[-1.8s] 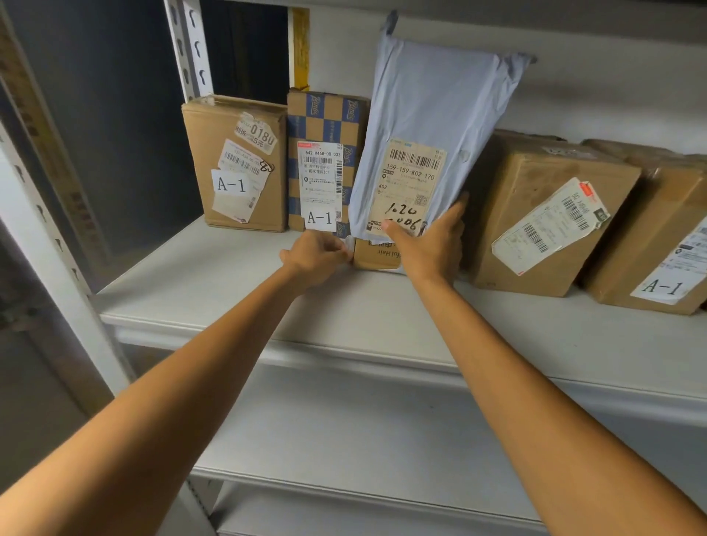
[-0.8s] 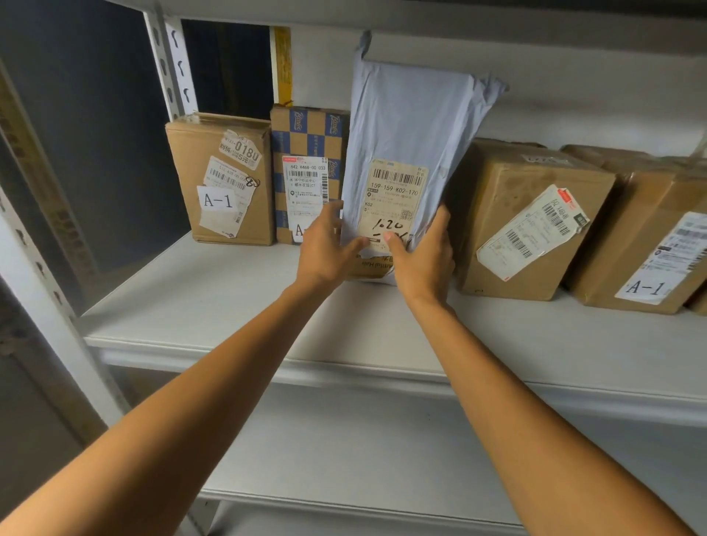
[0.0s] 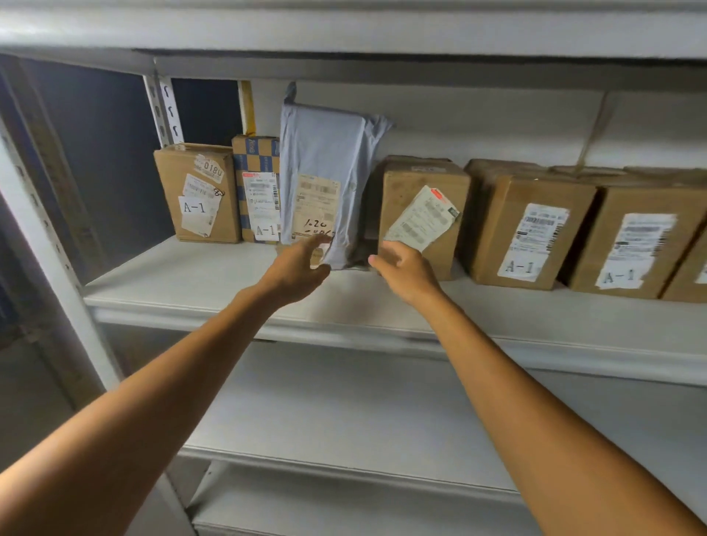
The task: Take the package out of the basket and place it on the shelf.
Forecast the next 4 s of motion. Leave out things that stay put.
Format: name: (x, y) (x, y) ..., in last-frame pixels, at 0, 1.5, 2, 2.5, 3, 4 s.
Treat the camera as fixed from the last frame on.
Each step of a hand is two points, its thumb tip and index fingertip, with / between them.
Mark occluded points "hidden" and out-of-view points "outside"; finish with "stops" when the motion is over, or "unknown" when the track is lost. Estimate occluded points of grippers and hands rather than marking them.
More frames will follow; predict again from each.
left hand: (329, 266)/(331, 239) outside outside outside outside outside
right hand: (370, 255)/(380, 240) outside outside outside outside outside

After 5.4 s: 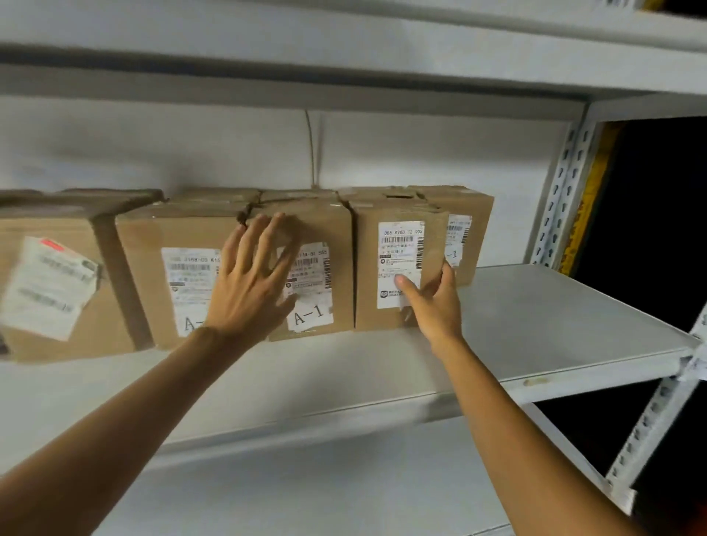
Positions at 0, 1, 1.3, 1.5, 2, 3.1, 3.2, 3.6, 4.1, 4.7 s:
tall brown box with white shipping label: (398, 263) (372, 259) (370, 266) (370, 266) (370, 266) (370, 266) (370, 266) (370, 266) (370, 266) hidden
brown box with A-1 shipping label: (307, 269) (269, 276) stops
left hand: (294, 296)/(297, 229) (273, 324)/(282, 261) (237, 371)/(243, 316) (123, 396)/(132, 332) outside outside outside outside outside outside
right hand: (399, 276)/(429, 258) (370, 297)/(415, 279) (325, 337)/(336, 324) (213, 366)/(235, 328) outside outside outside outside outside outside

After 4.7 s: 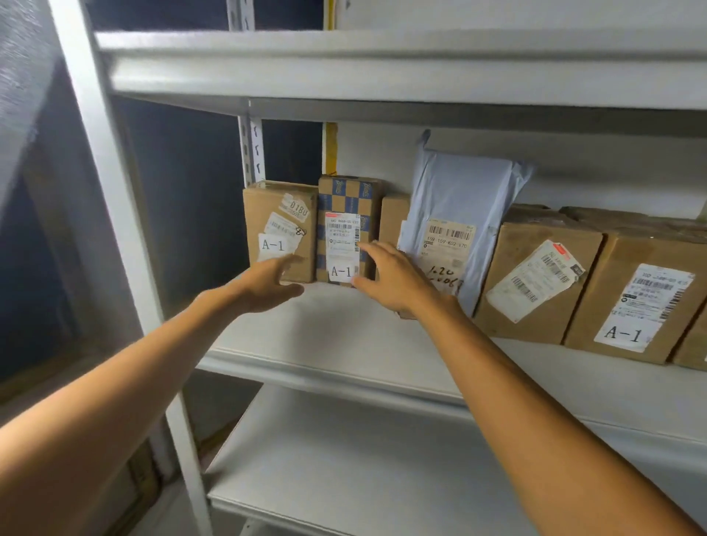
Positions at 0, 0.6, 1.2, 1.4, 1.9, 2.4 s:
brown box with 0180 and A-1 stickers: (279, 230) (279, 230) (296, 228) (303, 227) (318, 229) (318, 227)
blue and brown checkered box: (347, 230) (347, 230) (344, 227) (354, 225) (369, 226) (369, 226)
left hand: (302, 286)/(303, 258) (267, 238)/(251, 201) (303, 237)/(273, 211) (314, 238)/(282, 212) (329, 241)/(295, 213) (316, 240)/(292, 207)
right hand: (352, 277)/(359, 239) (308, 217)/(313, 182) (340, 216)/(351, 174) (347, 214)/(360, 173) (358, 210)/(379, 179) (354, 220)/(379, 181)

